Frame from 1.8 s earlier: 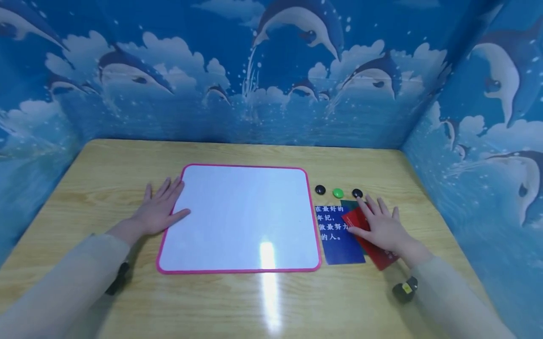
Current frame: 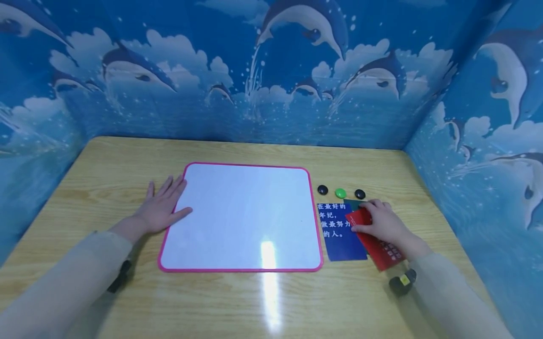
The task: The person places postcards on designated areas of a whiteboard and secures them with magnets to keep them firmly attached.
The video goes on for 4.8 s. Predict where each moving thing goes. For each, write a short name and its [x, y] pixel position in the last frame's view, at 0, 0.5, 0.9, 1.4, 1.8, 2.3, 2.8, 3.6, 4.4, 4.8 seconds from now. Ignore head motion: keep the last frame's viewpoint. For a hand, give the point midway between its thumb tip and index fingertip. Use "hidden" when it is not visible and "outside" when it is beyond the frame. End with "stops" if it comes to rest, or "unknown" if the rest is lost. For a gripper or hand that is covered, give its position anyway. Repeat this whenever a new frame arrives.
red postcard: [375, 241] [378, 237] [379, 240] [378, 234] [364, 228] [334, 220] [310, 219] [296, 218] stops
right hand: [356, 216] [367, 208] [378, 206] [381, 201] [373, 194] [346, 187] [326, 188] [311, 189] [292, 222] unknown

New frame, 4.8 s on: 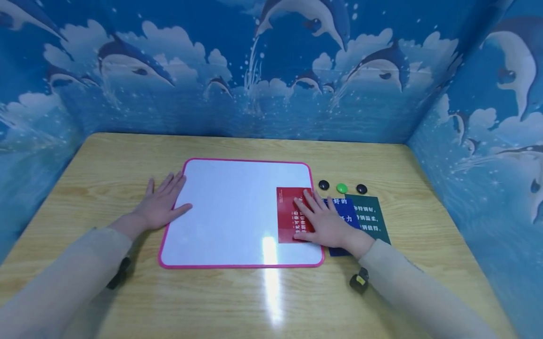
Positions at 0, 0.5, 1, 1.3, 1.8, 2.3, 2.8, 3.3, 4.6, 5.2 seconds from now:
black round magnet: [361, 189] [361, 189] [361, 189] [361, 189] [361, 189] [362, 189] [357, 183] [340, 179] [301, 186] [295, 187]

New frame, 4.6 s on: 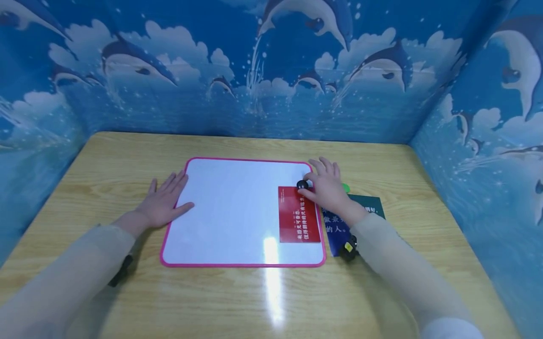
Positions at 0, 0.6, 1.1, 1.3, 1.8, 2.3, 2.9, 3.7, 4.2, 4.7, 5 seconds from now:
right hand: [301, 186] [296, 188] [296, 188] [296, 188] [297, 190] [297, 190] [300, 185] [310, 187] [324, 192] [342, 198] [349, 204]

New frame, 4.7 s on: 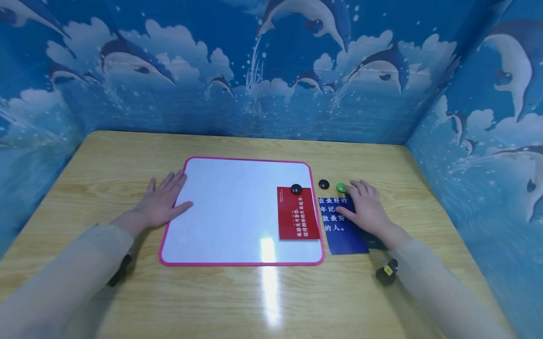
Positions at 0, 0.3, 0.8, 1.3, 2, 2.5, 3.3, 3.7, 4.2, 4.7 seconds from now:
right hand: [340, 197] [347, 203] [346, 207] [346, 207] [347, 208] [346, 208] [347, 205] [356, 197] [361, 195] [364, 193]

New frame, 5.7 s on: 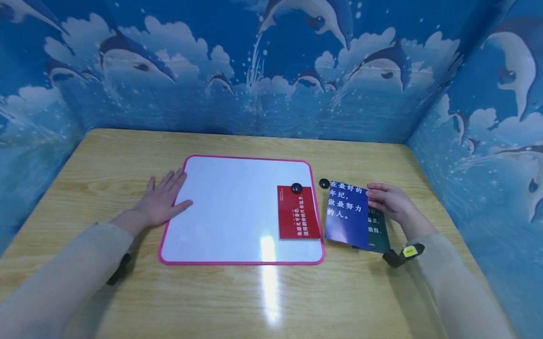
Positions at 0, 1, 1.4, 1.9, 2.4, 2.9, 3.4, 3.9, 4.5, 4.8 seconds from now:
blue postcard: [348, 215] [324, 205] [308, 203] [287, 202] [266, 203] [253, 206] stops
right hand: [365, 189] [343, 176] [327, 173] [305, 172] [284, 172] [270, 177] [266, 182] [268, 180] [256, 184] [250, 203]

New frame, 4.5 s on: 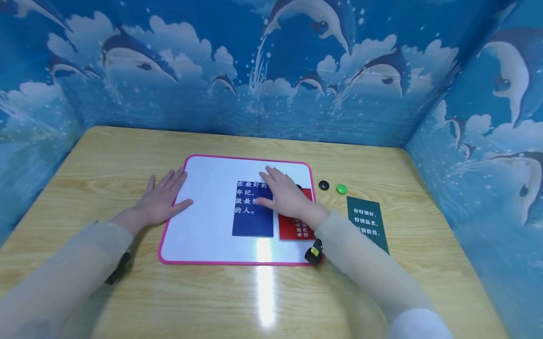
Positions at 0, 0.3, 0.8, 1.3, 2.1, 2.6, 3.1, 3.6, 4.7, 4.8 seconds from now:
right hand: [256, 186] [251, 204] unknown

